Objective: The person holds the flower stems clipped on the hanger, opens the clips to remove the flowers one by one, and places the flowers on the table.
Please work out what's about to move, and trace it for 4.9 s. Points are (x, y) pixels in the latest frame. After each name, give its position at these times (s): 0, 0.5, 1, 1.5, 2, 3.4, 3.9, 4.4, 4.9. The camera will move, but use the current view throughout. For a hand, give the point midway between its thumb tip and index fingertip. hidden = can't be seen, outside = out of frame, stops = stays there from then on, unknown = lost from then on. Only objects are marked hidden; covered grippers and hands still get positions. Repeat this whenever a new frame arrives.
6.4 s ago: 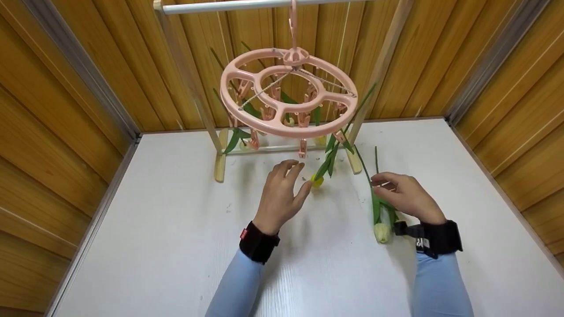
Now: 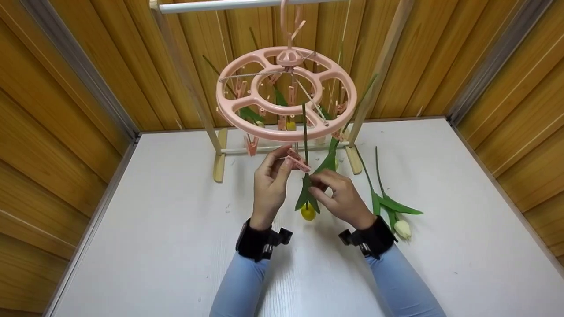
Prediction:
yellow tulip: (307, 180) (309, 182) (310, 181) (310, 181) (311, 180) (311, 180) (312, 182) (314, 181) (319, 180)

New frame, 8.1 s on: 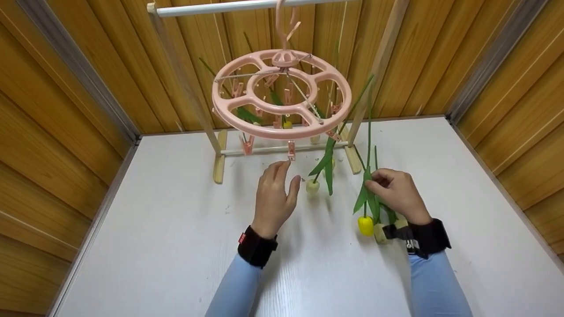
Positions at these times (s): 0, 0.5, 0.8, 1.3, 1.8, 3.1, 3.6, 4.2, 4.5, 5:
yellow tulip: (368, 179) (365, 184) (363, 186) (360, 190) (355, 194) (352, 196) stops
left hand: (299, 172) (302, 173) (303, 174) (304, 175) (308, 180) (312, 185) stops
right hand: (372, 186) (369, 193) (368, 195) (367, 199) (362, 202) (362, 200) (363, 204) (365, 203) (367, 201) (363, 196)

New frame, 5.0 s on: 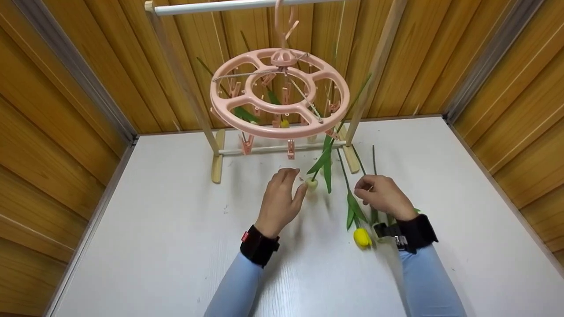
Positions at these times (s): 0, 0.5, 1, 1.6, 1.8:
left hand: (308, 180) (309, 174) (315, 167) (319, 161) (319, 161)
right hand: (361, 195) (354, 182) (344, 165) (332, 155) (330, 157)

